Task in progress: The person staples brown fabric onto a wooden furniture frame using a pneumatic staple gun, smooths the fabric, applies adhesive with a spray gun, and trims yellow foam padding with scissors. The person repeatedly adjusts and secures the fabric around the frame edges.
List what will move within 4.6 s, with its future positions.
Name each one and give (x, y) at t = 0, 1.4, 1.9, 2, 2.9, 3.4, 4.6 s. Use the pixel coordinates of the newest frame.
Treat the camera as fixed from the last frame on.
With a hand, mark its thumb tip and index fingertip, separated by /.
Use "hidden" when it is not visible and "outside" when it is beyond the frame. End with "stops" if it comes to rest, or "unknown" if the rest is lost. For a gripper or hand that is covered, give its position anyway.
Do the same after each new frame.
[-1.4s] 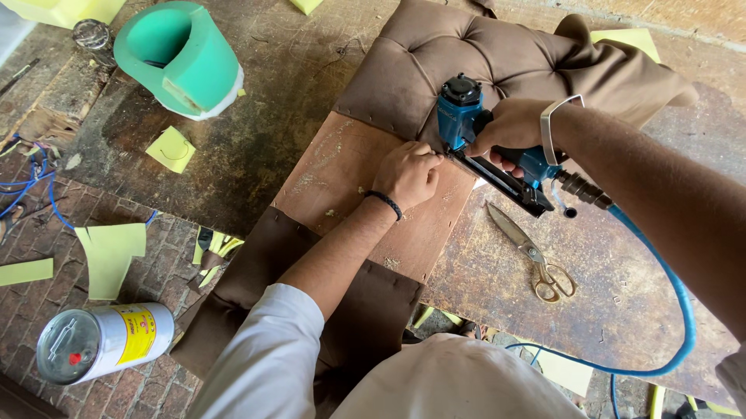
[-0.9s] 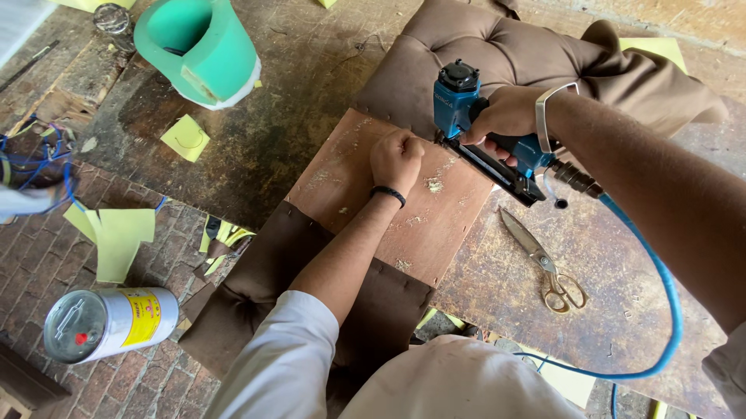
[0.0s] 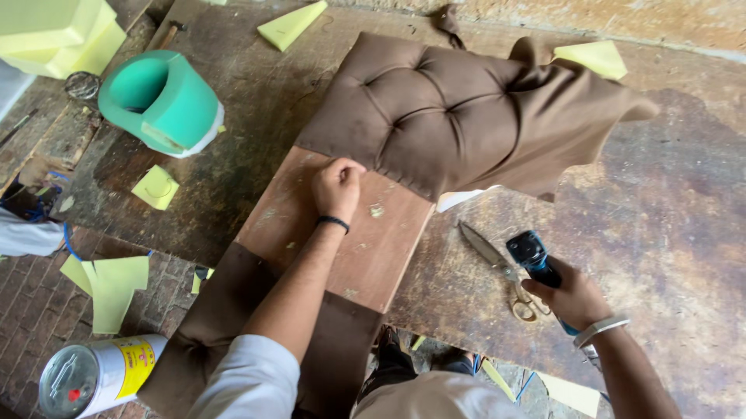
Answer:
blue pneumatic staple gun: (541, 270) (591, 290) stops
upholstered wooden furniture frame: (338, 227) (327, 236) (282, 182) (277, 179) (274, 178) (273, 184) (316, 159)
brown fabric with tan backing: (548, 122) (545, 129) (514, 172) (510, 172) (497, 181) (551, 183) (510, 119)
brass-handled scissors: (507, 270) (507, 270) (507, 270) (507, 270) (507, 270) (507, 270) (582, 282)
left hand: (353, 167)/(359, 169) (394, 247)/(379, 211) (330, 222)/(324, 180) (328, 221)/(322, 179) (326, 220)/(323, 178) (327, 219)/(324, 178) (559, 168)/(568, 143)
right hand: (525, 287)/(537, 271) (539, 101)/(561, 91) (530, 166)/(555, 158) (533, 166)/(552, 161) (549, 160)/(550, 168) (649, 179)/(653, 175) (568, 304)/(569, 302)

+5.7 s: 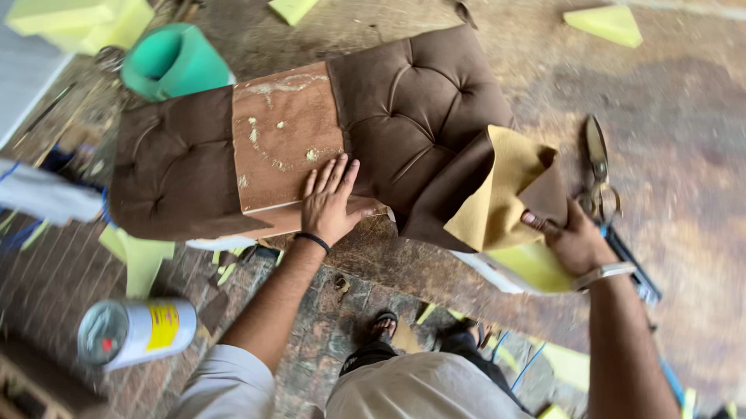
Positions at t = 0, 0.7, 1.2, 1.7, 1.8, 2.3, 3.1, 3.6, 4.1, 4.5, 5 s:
upholstered wooden furniture frame: (294, 145) (302, 140) (284, 126) stops
brown fabric with tan backing: (490, 192) (436, 278) (394, 295) stops
metal adhesive spray gun: (110, 61) (110, 61) (110, 61) (110, 61) (110, 61) (110, 61) (148, 103) (149, 93) (117, 116) (137, 112) (63, 89)
left hand: (371, 211)/(355, 157) (349, 209)/(350, 173) (329, 286)/(346, 268) (231, 283)/(274, 304) (206, 266)/(251, 286) (175, 164)/(192, 167) (186, 123)/(167, 88) (182, 118)/(175, 78) (168, 145)/(150, 110) (174, 141)/(171, 100) (117, 126)/(82, 71)
right hand: (524, 217)/(548, 201) (459, 319)/(511, 322) (336, 364)/(351, 360) (198, 306)/(242, 275) (202, 283)/(234, 258) (149, 168)/(173, 157) (170, 198)/(186, 198) (170, 218)/(185, 217) (168, 231)/(183, 231) (211, 242)/(218, 250) (225, 235)/(225, 239)

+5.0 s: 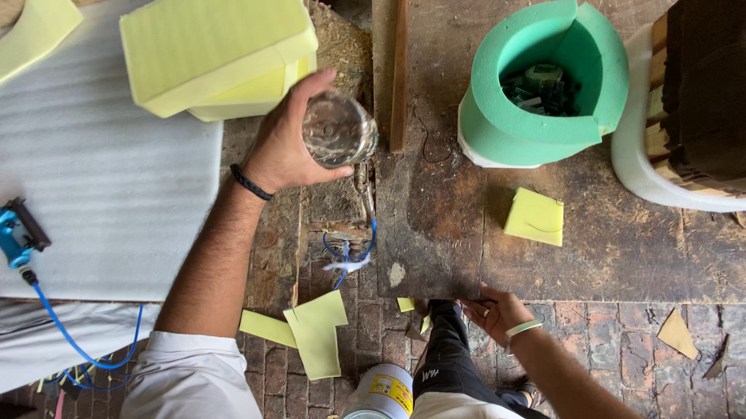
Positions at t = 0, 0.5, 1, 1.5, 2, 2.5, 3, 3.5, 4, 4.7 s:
metal adhesive spray gun: (338, 132) outside outside hidden hidden hidden hidden outside outside outside
left hand: (347, 175)/(323, 83) outside outside outside outside outside outside outside outside outside
right hand: (486, 290)/(477, 295) (554, 312)/(604, 284) outside outside outside outside outside outside outside outside

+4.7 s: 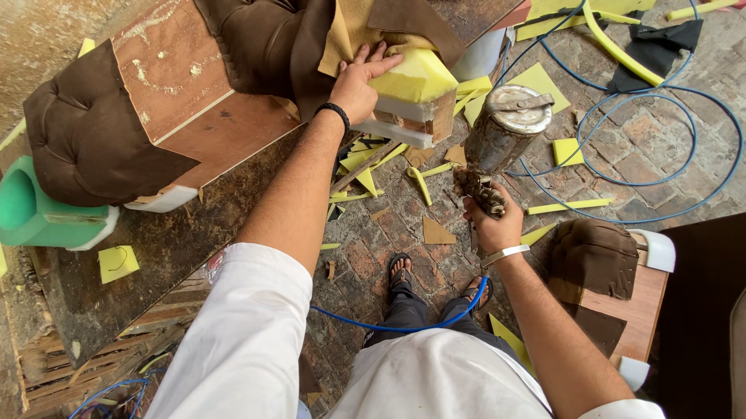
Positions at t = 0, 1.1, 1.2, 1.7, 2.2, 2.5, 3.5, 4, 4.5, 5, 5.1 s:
brown fabric with tan backing: (352, 28) (354, 24) (355, 24) (353, 23) (353, 24) (352, 25) outside stops
metal adhesive spray gun: (504, 140) (523, 142) (523, 138) (552, 122) (544, 128) (527, 137) (489, 160) (170, 288) (1, 304) outside outside
left hand: (359, 96)/(403, 60) (359, 96)/(402, 59) (360, 95)/(402, 58) (358, 96)/(401, 57) (358, 95)/(401, 58) (355, 95)/(400, 57) (400, 226)/(415, 208) (284, 291)/(272, 276) (147, 321)/(136, 311) (98, 340)/(93, 333) (98, 340)/(92, 335)
right hand: (467, 202)/(480, 184) (481, 202)/(496, 183) (480, 203)/(495, 183) (488, 197)/(495, 178) (490, 193)/(503, 171) (484, 202)/(497, 183) (444, 211)/(467, 189) (257, 316)/(273, 255) (150, 318)/(150, 302) (109, 320)/(113, 308) (105, 323)/(110, 310)

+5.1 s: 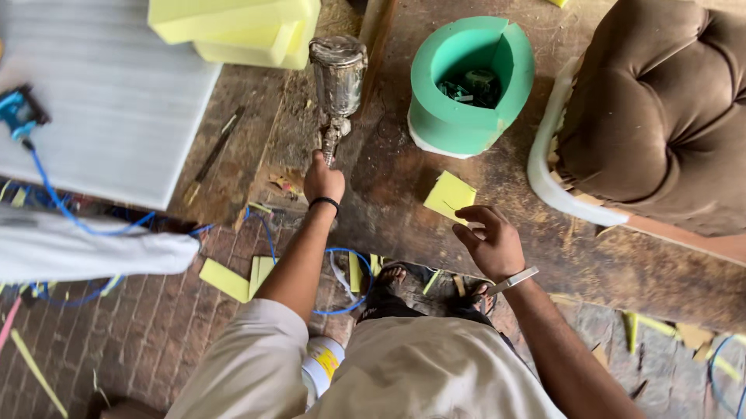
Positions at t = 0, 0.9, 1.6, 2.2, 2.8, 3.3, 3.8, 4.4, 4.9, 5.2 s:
metal adhesive spray gun: (338, 87) (346, 87) (421, 149) hidden hidden hidden hidden hidden hidden hidden
left hand: (330, 169)/(325, 156) (351, 154)/(340, 145) (577, 321)/(582, 314) outside outside outside outside outside outside outside
right hand: (458, 228)/(461, 215) (453, 240)/(461, 229) outside outside outside outside outside outside outside outside

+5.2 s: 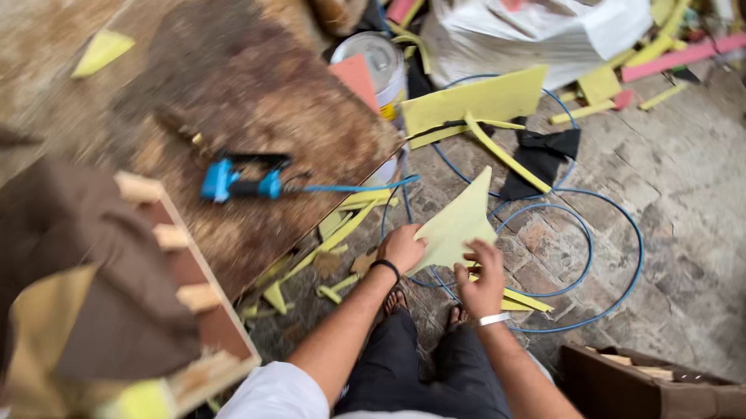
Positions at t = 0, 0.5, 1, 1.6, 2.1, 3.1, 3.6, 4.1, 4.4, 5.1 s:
thin yellow foam sheet: (458, 227) (343, 381) outside outside outside outside outside outside outside outside
left hand: (425, 240)/(421, 229) (307, 380)/(291, 349) outside outside outside (181, 403)/(189, 389) (180, 399)/(189, 387) (175, 400)/(185, 390) (173, 400)/(184, 387) (200, 399)/(206, 389)
right hand: (454, 270)/(463, 245) (382, 348)/(380, 329) (358, 412)/(358, 387) (407, 405)/(399, 376) outside outside/(160, 409) outside/(159, 412) outside/(157, 409) outside/(155, 409) outside

